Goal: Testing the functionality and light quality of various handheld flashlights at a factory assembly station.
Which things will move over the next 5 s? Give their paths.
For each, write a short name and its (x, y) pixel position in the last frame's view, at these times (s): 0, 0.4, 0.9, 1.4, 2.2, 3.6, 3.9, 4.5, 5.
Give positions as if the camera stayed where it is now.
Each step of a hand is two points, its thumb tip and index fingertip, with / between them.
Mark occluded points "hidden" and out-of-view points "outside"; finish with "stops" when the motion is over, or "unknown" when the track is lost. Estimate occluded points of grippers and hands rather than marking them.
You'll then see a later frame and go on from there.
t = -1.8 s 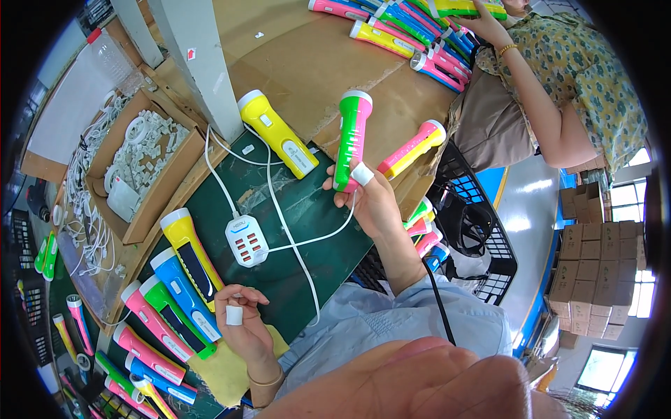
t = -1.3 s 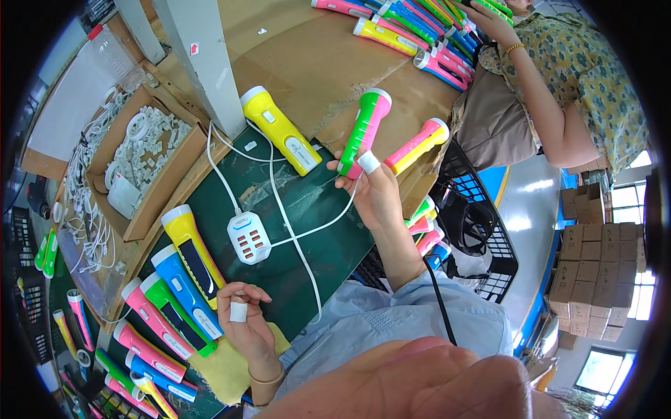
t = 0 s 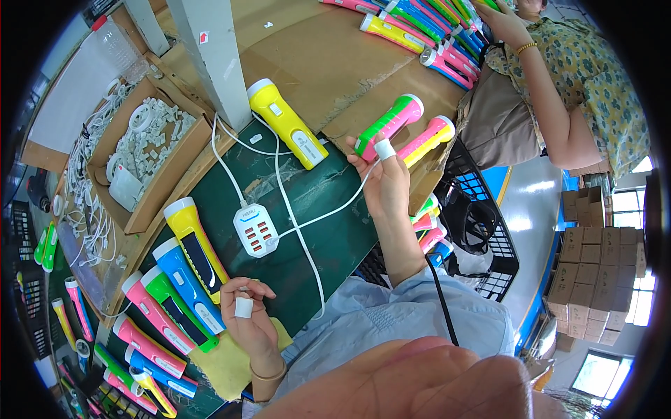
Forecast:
green and pink flashlight: (389, 126) (390, 126) (390, 126) (384, 109) stops
blue and pink flashlight: (79, 307) (79, 307) (79, 307) (79, 307) hidden (247, 382) (230, 370) (252, 363) (276, 372)
white USB charging cable: (338, 209) (338, 209) (336, 209) (345, 205) (317, 309) (288, 295) (315, 324) (321, 319) (317, 331)
right hand: (384, 138)/(371, 133) (383, 137)/(371, 133) (382, 137)/(371, 133) (388, 134)/(383, 123) (283, 279)/(263, 283) (270, 343)/(249, 319) (282, 289)/(261, 275) (285, 265)/(259, 255) (237, 316)/(234, 307)

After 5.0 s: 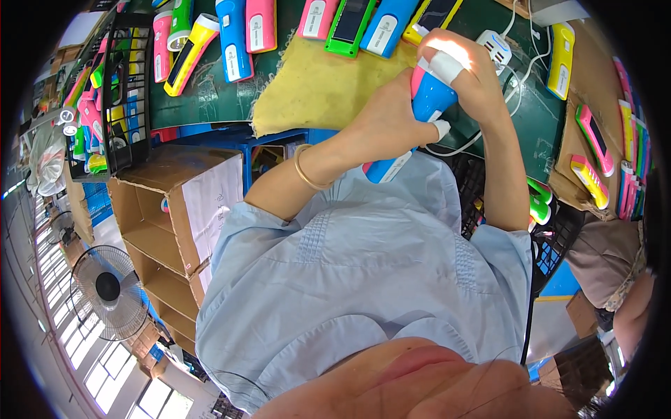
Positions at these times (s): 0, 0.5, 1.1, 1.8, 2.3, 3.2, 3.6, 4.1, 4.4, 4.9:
blue and pink flashlight: (417, 117) (414, 120) (407, 80) (416, 48) (435, 24) (545, 126) (546, 122) (512, 130) (517, 104) (510, 105)
green and yellow flashlight: hidden hidden hidden hidden hidden (640, 192) (625, 212) (594, 109) outside (311, 54)
white USB charging cable: (453, 152) (457, 146) (442, 155) (445, 154) (514, 119) (529, 132) (524, 132) (440, 154) (434, 149) (436, 148)
left hand: (441, 128)/(430, 96) (445, 132)/(436, 110) (420, 44)/(427, 50) outside/(429, 10) outside unknown
right hand: (429, 55)/(420, 54) (422, 60)/(419, 65) (459, 97)/(452, 78) (453, 75)/(455, 64) (426, 142)/(436, 119) (486, 149)/(497, 147) (484, 149)/(497, 140) (474, 155)/(481, 145) (478, 147)/(477, 136) (481, 139)/(478, 126)

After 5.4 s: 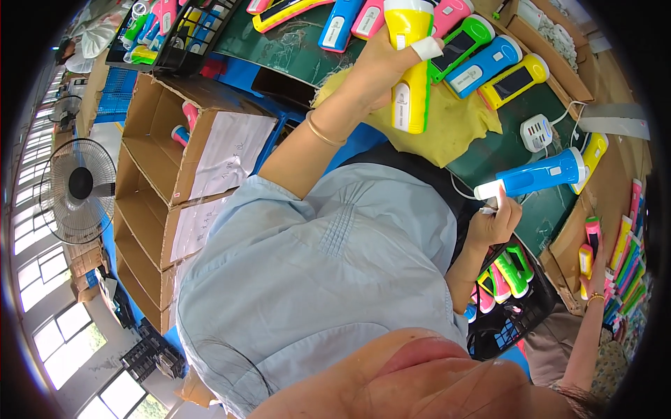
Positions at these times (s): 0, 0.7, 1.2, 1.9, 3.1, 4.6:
blue and pink flashlight: (537, 176) (546, 157) (479, 112) (488, 107) (475, 119) (483, 120)
green and yellow flashlight: (410, 65) (167, 85) hidden hidden hidden hidden
white USB charging cable: (459, 192) (463, 192) (534, 176) (531, 174) (471, 191) (476, 191)
left hand: (443, 52)/(425, 33) (178, 100)/(161, 102) (405, 71)/(421, 63) (482, 72)/(503, 90) (498, 121)/(492, 96) (492, 142)/(487, 92)
right hand: (499, 196)/(503, 185) (506, 204)/(511, 191) (457, 187)/(468, 170) (463, 134)/(483, 141) (508, 153)/(492, 157) (507, 134)/(506, 140)

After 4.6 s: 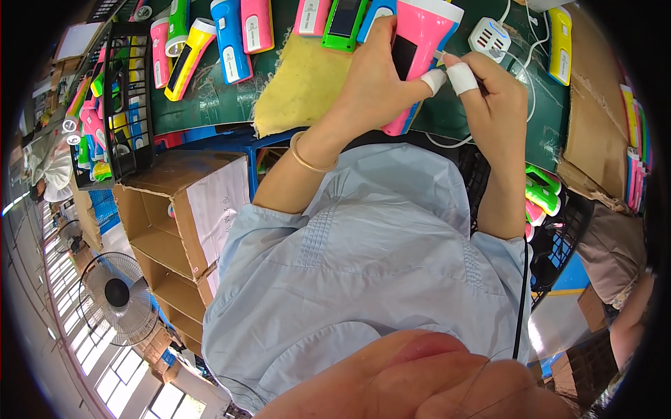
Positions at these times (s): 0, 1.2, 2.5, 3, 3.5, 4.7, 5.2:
blue and pink flashlight: (417, 63) (417, 65) (518, 48) (602, 111) stops
blue and yellow flashlight: hidden hidden hidden outside outside (369, 12) (388, 44)
white USB charging cable: (447, 146) (443, 145) (452, 142) (537, 127) (437, 141) (450, 143) (438, 145)
left hand: (440, 81)/(406, 29) outside/(421, 13) outside outside outside outside outside/(404, 5)
right hand: (449, 66)/(454, 72) (419, 80)/(406, 60) (536, 66)/(504, 51) (593, 128)/(602, 119) (407, 39)/(419, 4) (478, 85)/(464, 69) (422, 54)/(419, 43)

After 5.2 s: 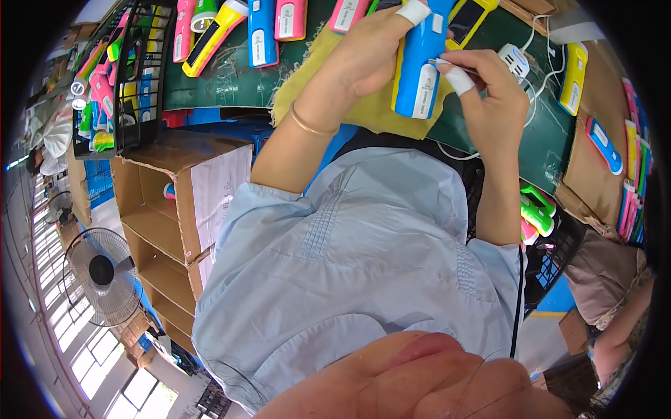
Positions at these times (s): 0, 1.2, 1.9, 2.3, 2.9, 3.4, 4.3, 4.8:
blue and yellow flashlight: (421, 54) (446, 114) (427, 80) (428, 76) (438, 65) (424, 59) (414, 63) (600, 144)
white USB charging cable: (455, 157) (519, 117) (461, 159) (455, 157) (454, 158) (451, 157) (453, 155) (549, 154)
left hand: (423, 8)/(442, 21) (438, 129)/(443, 65) (445, 105)/(427, 45) (448, 100)/(423, 43) (409, 5)/(437, 12) outside/(433, 16) (369, 3)/(426, 25) outside
right hand: (452, 70)/(451, 59) (463, 111)/(456, 102) (468, 103)/(465, 111) (454, 90)/(463, 100) (446, 92)/(435, 71) (420, 75)/(409, 64) (425, 78)/(413, 68) (597, 143)/(600, 143)

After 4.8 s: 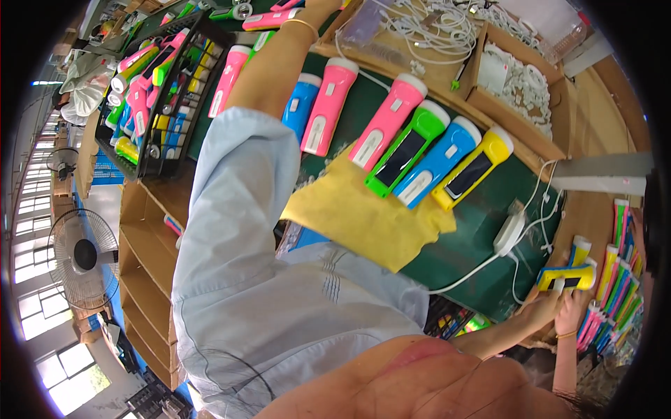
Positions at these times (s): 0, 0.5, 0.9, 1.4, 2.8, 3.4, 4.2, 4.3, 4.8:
blue and yellow flashlight: (566, 278) (563, 273) (551, 286) stops
yellow and pink flashlight: hidden hidden (479, 246) (418, 227) (422, 221) (416, 228) (419, 231) (419, 235) (434, 207)
white USB charging cable: (515, 281) (513, 277) (418, 288) (422, 286) (421, 300) (478, 278) (421, 302) (420, 304) (416, 297)
left hand: outside outside (430, 255)/(443, 231) (440, 211)/(441, 202) (441, 181)/(449, 178) (379, 232)/(446, 207) (435, 243)/(441, 204) (444, 249)/(446, 199) (440, 236)/(435, 182)
right hand: (564, 276)/(569, 272) (552, 273)/(570, 276) (468, 244)/(472, 226) (438, 250)/(445, 230) (429, 255)/(431, 247) (394, 251)/(432, 237) (458, 266)/(448, 270) (452, 262)/(446, 263) (440, 237)/(445, 236)

